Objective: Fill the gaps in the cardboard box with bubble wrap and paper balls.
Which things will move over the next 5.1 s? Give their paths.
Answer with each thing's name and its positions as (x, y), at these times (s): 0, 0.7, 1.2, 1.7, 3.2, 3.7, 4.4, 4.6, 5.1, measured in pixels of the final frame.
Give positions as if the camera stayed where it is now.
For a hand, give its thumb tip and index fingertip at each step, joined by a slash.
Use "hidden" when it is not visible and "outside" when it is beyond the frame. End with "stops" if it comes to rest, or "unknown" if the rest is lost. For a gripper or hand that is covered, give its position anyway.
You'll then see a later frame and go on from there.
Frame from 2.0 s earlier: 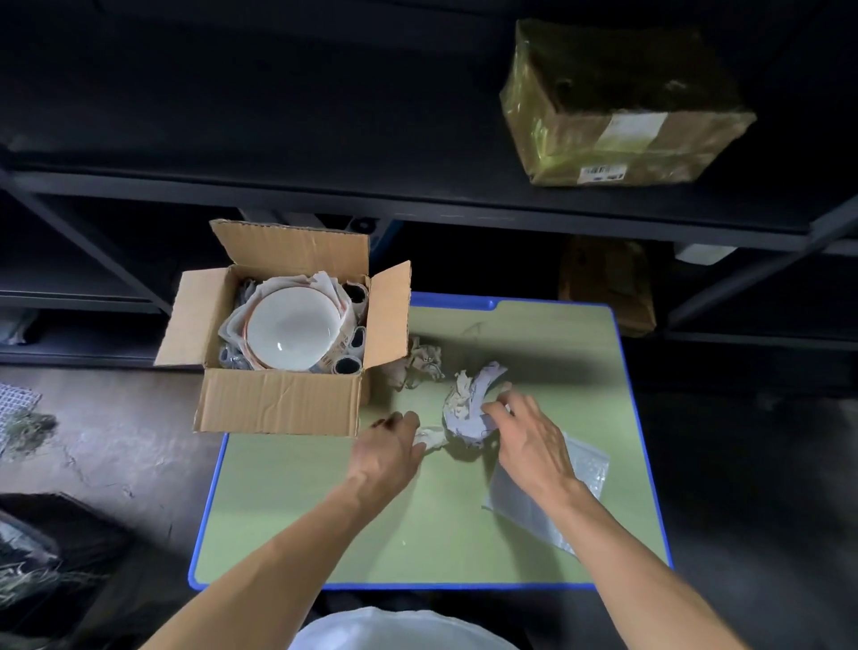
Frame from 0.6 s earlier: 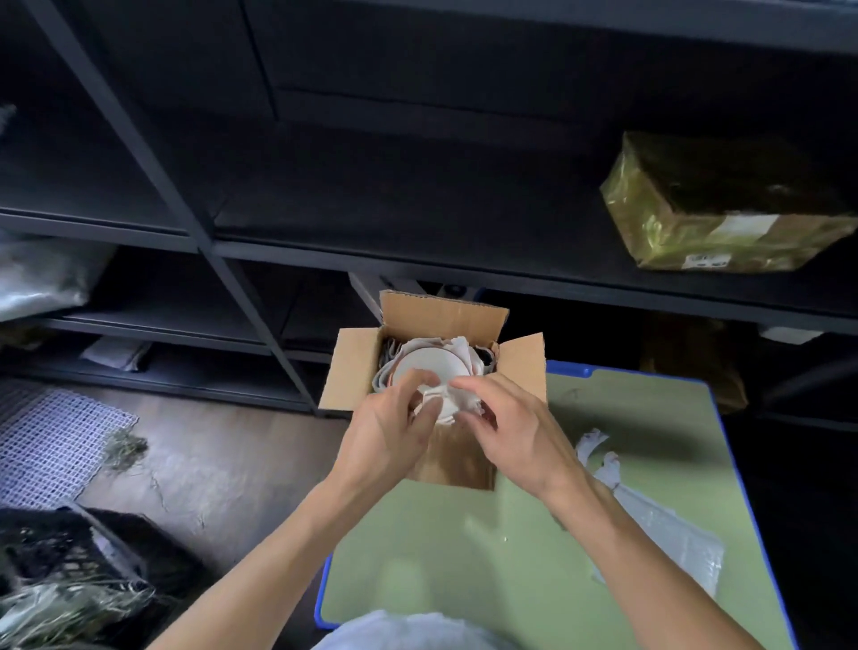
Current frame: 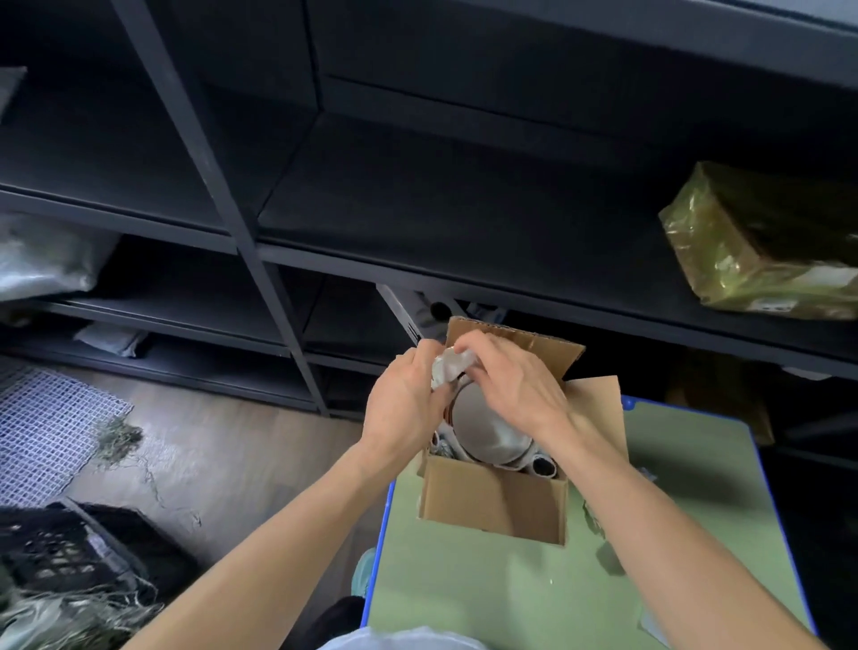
white crumpled paper ball: (450, 366) (450, 371) (453, 364) (468, 370) (454, 371) (455, 371) (456, 366) (456, 375) (456, 375)
left hand: (449, 378)/(443, 357) (447, 384)/(444, 380) (458, 379)/(448, 373) (457, 374)/(451, 372) (437, 396)/(442, 392) (443, 408)/(448, 403) (450, 403)/(456, 402) (479, 406)/(472, 420) (665, 569)/(639, 574)
right hand: (472, 369)/(461, 351) (466, 375)/(452, 368) (471, 364)/(470, 364) (484, 382)/(484, 375) (482, 395)/(467, 362) (505, 398)/(490, 371) (493, 410)/(476, 374) (526, 417)/(511, 385) (707, 472)/(695, 464)

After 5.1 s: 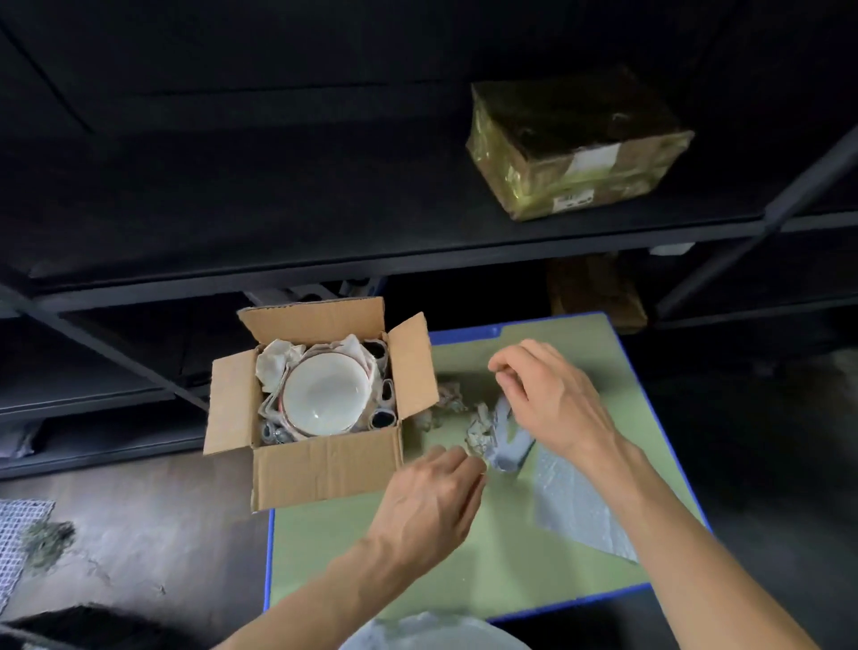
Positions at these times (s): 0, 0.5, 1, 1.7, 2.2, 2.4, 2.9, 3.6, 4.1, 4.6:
off-white crumpled paper ball: (480, 429) (480, 435) (474, 437) (495, 457) (425, 438) (366, 437) (260, 436) (251, 431) (261, 424) (268, 428)
left hand: (481, 474)/(470, 486) (474, 474)/(468, 466) (460, 469)/(452, 439) (498, 463)/(477, 466) (405, 451)/(419, 431) (344, 448)/(349, 431) (242, 439)/(249, 425) (255, 426)/(257, 416) (256, 434)/(256, 438) (253, 447)/(255, 458)
right hand: (506, 373)/(498, 369) (481, 432)/(490, 426) (490, 430)/(481, 429) (493, 460)/(486, 451) (422, 450)/(419, 430) (369, 451)/(378, 429) (290, 451)/(262, 443) (274, 440)/(268, 434) (280, 430)/(277, 432) (303, 449)/(281, 440)

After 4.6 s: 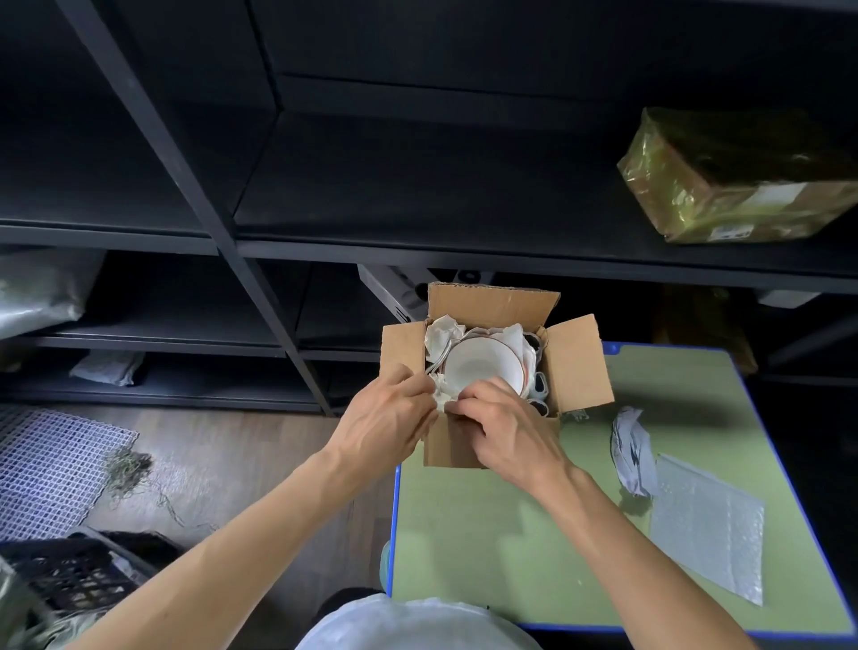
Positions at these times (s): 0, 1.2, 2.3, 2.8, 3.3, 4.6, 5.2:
left hand: (435, 406)/(425, 418) (431, 413)/(422, 416) (447, 371)/(437, 361) (445, 377)/(438, 368) (446, 385)/(435, 386) (615, 474)/(602, 482) (599, 478)/(582, 434)
right hand: (470, 418)/(448, 406) (490, 437)/(463, 422) (484, 387)/(474, 351) (450, 381)/(438, 334) (472, 372)/(452, 348) (621, 446)/(617, 449) (583, 406)/(569, 385)

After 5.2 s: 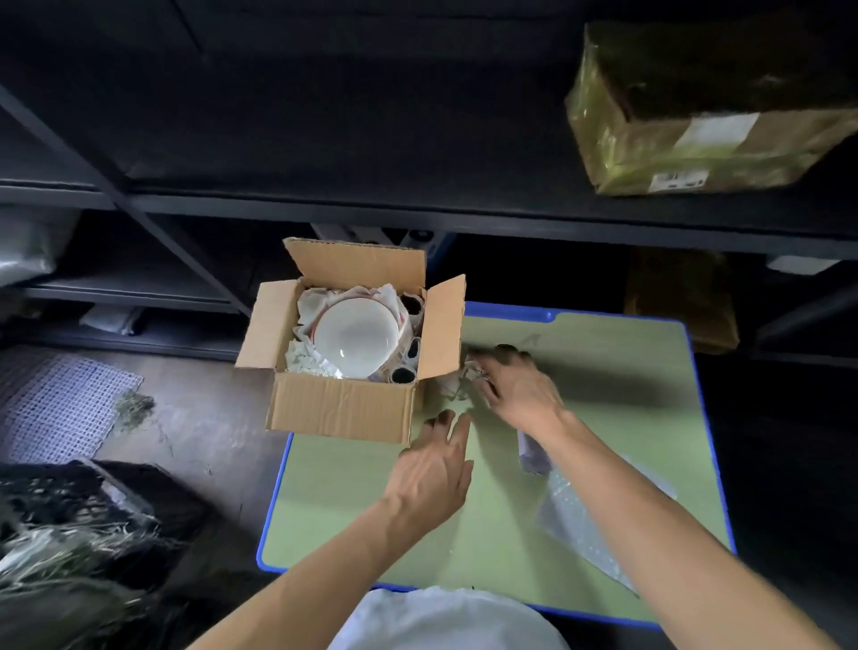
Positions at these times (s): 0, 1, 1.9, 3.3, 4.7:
grayish crumpled paper ball: (475, 370) (504, 418) (400, 330) (405, 305) (408, 303)
left hand: (468, 453)/(463, 406) (497, 423)/(496, 411) (379, 336)/(398, 312) (378, 308)/(391, 306) (389, 326)/(409, 307)
right hand: (475, 377)/(471, 354) (495, 427)/(498, 410) (399, 355)/(395, 324) (428, 326)/(412, 304) (432, 374)/(411, 348)

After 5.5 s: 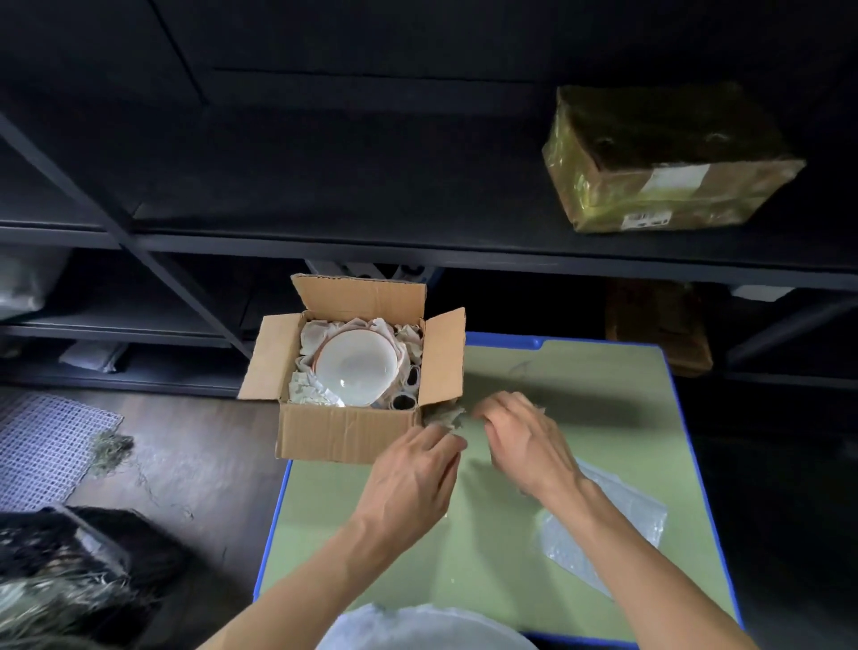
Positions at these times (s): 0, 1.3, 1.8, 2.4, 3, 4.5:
small crumpled paper ball: (448, 414) (471, 464) (411, 399) (406, 392) stops
left hand: (457, 451)/(462, 452) (476, 469)/(461, 464) (387, 419)/(376, 411) (391, 408)/(387, 396) (393, 399)/(397, 412) (429, 417)/(413, 409)
right hand: (497, 422)/(477, 412) (478, 467)/(467, 450) (442, 391)/(411, 388) (418, 390)/(396, 368) (417, 381)/(406, 387) (476, 426)/(459, 418)

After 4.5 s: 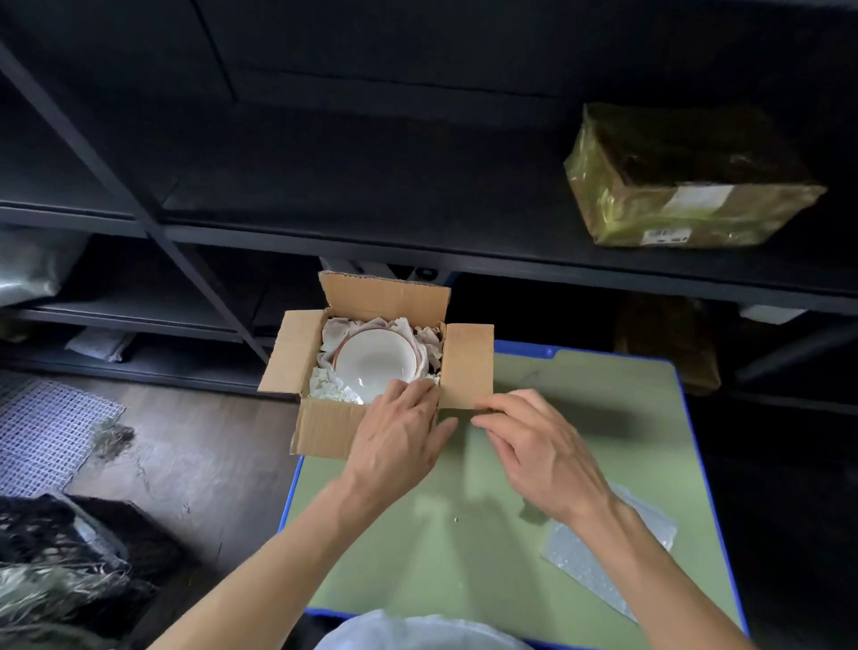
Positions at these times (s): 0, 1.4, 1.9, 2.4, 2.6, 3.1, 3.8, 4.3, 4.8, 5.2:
folded pale lavender paper strip: hidden (595, 447) (551, 437) (417, 396) (418, 386) (421, 371) (421, 375) (423, 364) (421, 373) (421, 377)
left hand: (450, 418)/(432, 410) (555, 471)/(567, 445) (528, 420)/(530, 394) (397, 357)/(411, 348) (406, 345)/(425, 335) (427, 335)/(437, 330) (428, 351)/(433, 341) (431, 367)/(436, 342) (419, 381)/(434, 337) (421, 396)/(435, 341)
right hand: (495, 430)/(479, 421) (601, 482)/(606, 437) (560, 435)/(541, 406) (431, 409)/(423, 387) (425, 400)/(431, 383) (431, 392)/(435, 374) (435, 396)/(432, 390) (393, 400)/(420, 397) (396, 423)/(418, 408) (406, 426)/(412, 418)

